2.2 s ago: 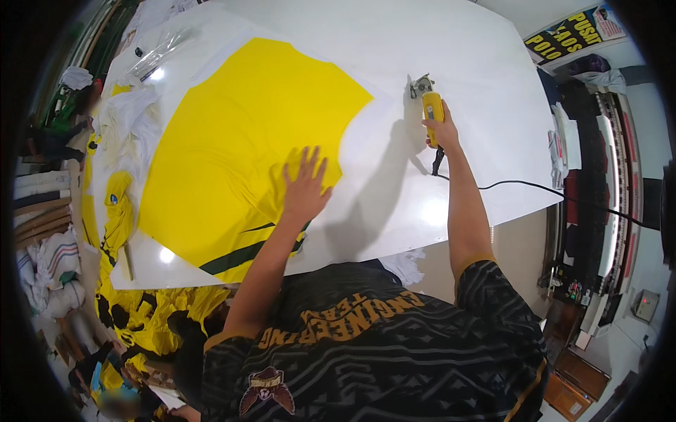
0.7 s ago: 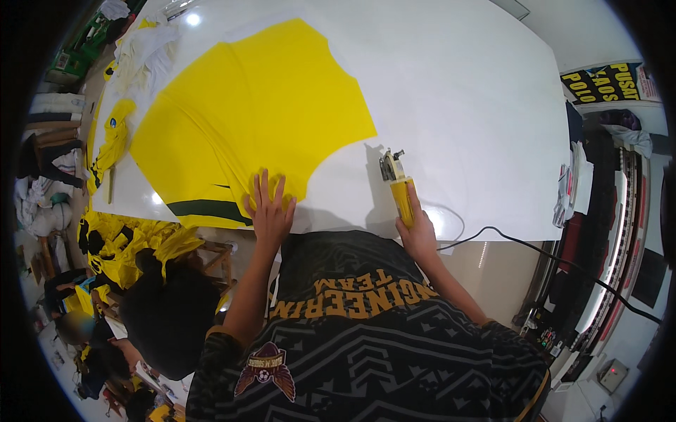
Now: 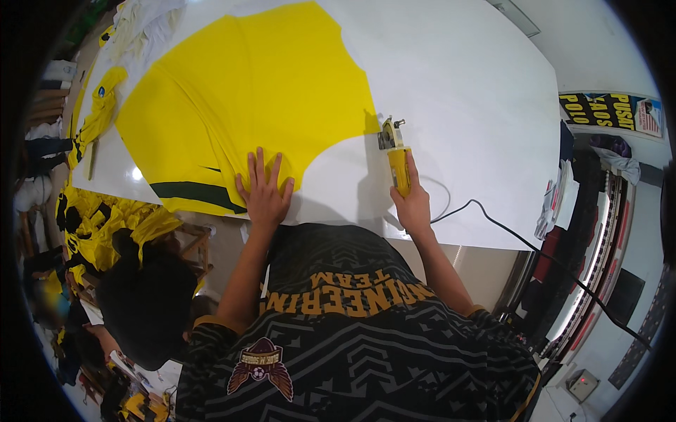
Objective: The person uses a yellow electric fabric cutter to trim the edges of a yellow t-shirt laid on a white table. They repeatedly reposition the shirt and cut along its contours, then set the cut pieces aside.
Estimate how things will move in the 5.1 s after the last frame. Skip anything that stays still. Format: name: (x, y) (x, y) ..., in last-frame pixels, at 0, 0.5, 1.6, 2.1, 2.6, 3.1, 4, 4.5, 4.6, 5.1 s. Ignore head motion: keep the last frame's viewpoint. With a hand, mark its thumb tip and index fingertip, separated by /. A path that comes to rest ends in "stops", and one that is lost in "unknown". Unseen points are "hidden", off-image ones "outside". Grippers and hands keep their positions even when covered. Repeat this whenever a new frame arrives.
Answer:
yellow electric fabric cutter: (398, 165) (400, 160) (395, 115) (392, 93) (394, 107) (391, 153) (382, 135) (374, 127) (372, 125) (363, 109)
yellow t-shirt panel with dark green stripe: (248, 108) (247, 112) (246, 114) (242, 115) (238, 116) (238, 120) (235, 125) (233, 128) (233, 124) (232, 121)
right hand: (395, 191)/(411, 152) (397, 186)/(414, 148) (395, 143)/(408, 104) (393, 119)/(403, 79) (397, 136)/(407, 95) (393, 181)/(400, 139) (390, 162)/(390, 119) (379, 157)/(384, 112) (376, 155)/(383, 111) (360, 138)/(379, 100)

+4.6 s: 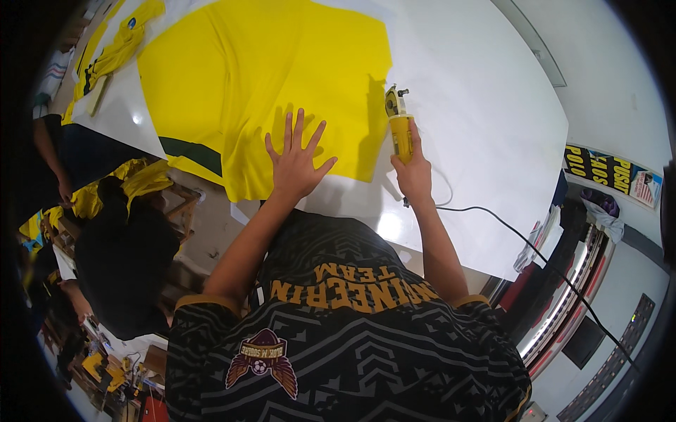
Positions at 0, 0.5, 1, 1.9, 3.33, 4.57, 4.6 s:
yellow electric fabric cutter: (400, 131) (397, 114) (398, 98) (409, 95) (356, 136) (365, 116) (366, 114)
yellow t-shirt panel with dark green stripe: (264, 93) (261, 88) (258, 86) (275, 94) (247, 87) (243, 93) (243, 93)
white fabric neckline offcut: hidden (338, 1) (340, 6) (331, 7) (326, 24) stops
left hand: (332, 160)/(323, 123) (313, 124)/(312, 90) (315, 119)/(317, 86) (350, 15)/outside (304, 139)/(315, 91) (305, 147)/(318, 97) (305, 148)/(318, 98)
right hand: (396, 160)/(414, 121) (387, 140)/(413, 109) (379, 116)/(415, 96) (390, 110)/(426, 96) (342, 162)/(372, 130) (352, 140)/(381, 110) (352, 139)/(382, 108)

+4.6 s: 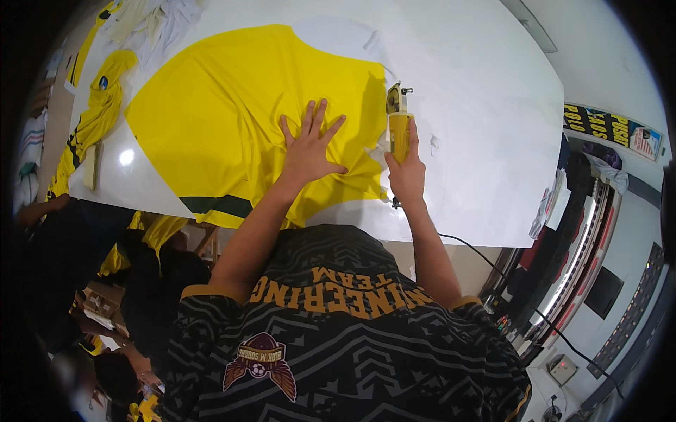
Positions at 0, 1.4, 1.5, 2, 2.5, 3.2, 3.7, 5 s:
yellow electric fabric cutter: (399, 129) (397, 128) (391, 152) (379, 151) (385, 167) (380, 146) (359, 175) (339, 159)
yellow t-shirt panel with dark green stripe: (259, 124) (220, 122) (219, 124) (217, 118) (214, 124) (216, 128) (213, 136) (212, 140)
white fabric neckline offcut: (338, 39) (311, 81) (308, 79) (300, 79) (293, 82) (298, 90) (293, 101) (287, 103)
left hand: (341, 171)/(345, 118) (269, 155)/(254, 105) (290, 152)/(269, 106) (303, 152)/(284, 109) (295, 131)/(285, 104) (292, 148)/(278, 121) (295, 166)/(272, 133) (301, 175)/(276, 139)
right hand: (390, 156)/(414, 121) (396, 155)/(410, 114) (395, 177)/(403, 138) (385, 176)/(390, 136) (392, 192)/(395, 156) (385, 172)/(385, 137) (371, 200)/(364, 166) (352, 184)/(345, 145)

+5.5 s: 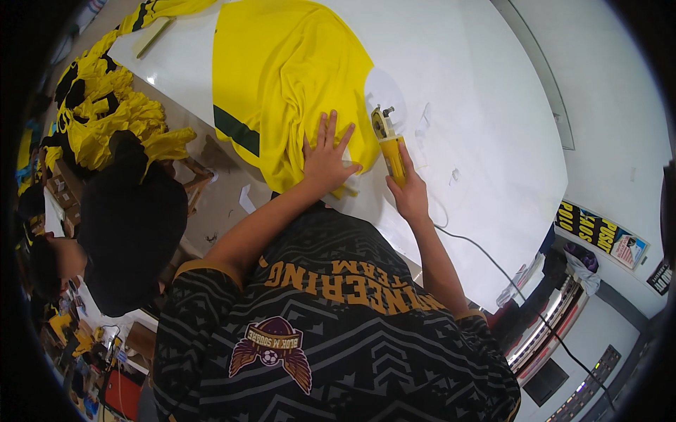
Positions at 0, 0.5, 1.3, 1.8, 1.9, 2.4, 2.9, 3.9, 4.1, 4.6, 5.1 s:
yellow electric fabric cutter: (391, 153) (383, 135) (373, 105) (372, 83) (375, 81) (434, 76) (458, 98) (463, 108) stops
yellow t-shirt panel with dark green stripe: (293, 93) (291, 88) (291, 87) (286, 84) (286, 84) (291, 81) (274, 68) (268, 68) (269, 72) (358, 122) (335, 117)
white fabric neckline offcut: (386, 93) (389, 88) (392, 96) (392, 96) (392, 96) (392, 96) (392, 96) (459, 269) (464, 302) hidden hidden
left hand: (358, 168)/(354, 126) (354, 143)/(357, 100) (352, 149)/(353, 103) (352, 152)/(354, 104) (351, 153)/(354, 105) (342, 137)/(340, 94) (297, 104)/(302, 73) (290, 99)/(280, 72) (300, 103)/(292, 76) (355, 167)/(359, 132) (325, 154)/(292, 115)
right hand: (389, 180)/(403, 143) (380, 166)/(399, 130) (369, 144)/(396, 113) (364, 123)/(398, 97) (365, 120)/(399, 94) (426, 102)/(444, 81) (452, 117)/(467, 103) (447, 253)/(458, 255) (437, 241)/(451, 244) (386, 200)/(402, 174) (412, 187)/(416, 175)

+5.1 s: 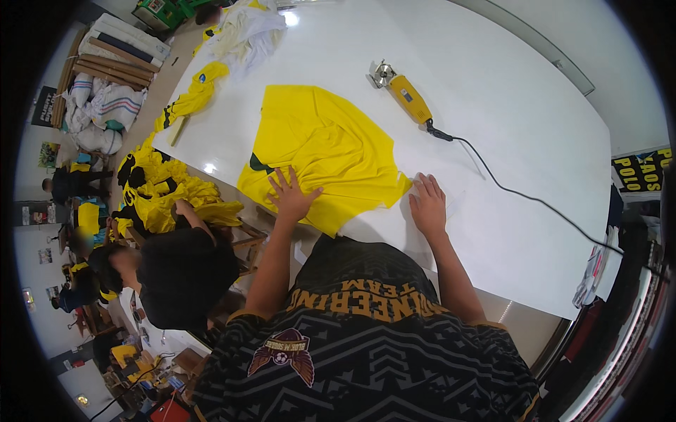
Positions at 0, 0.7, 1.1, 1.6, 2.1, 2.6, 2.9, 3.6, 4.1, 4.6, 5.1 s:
yellow t-shirt panel with dark green stripe: (322, 158) (336, 151) (336, 144) (336, 143) (336, 142) (317, 139) (302, 127) (302, 109) (307, 120) (275, 115) (286, 118)
left hand: (322, 190)/(289, 167) (341, 178)/(317, 153) (334, 163)/(314, 141) unknown
right hand: (412, 197)/(412, 184) (474, 236)/(486, 223) (423, 213)/(433, 198) (419, 211)/(432, 198) (424, 211)/(435, 198) (430, 215)/(435, 211) (425, 210)/(430, 207) (419, 194)/(423, 192) (422, 192)/(428, 187) stops

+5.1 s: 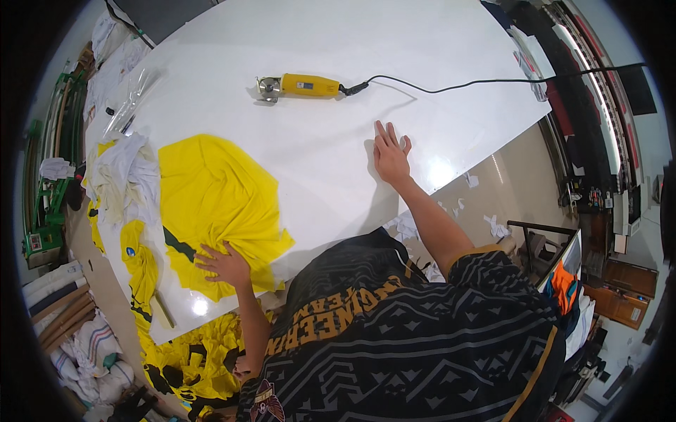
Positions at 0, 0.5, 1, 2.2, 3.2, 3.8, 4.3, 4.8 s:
yellow t-shirt panel with dark green stripe: (222, 211) (257, 191) hidden (258, 190) (258, 188) (258, 188) (258, 187) hidden
left hand: (224, 242)/(200, 245) (273, 219)/(245, 205) unknown

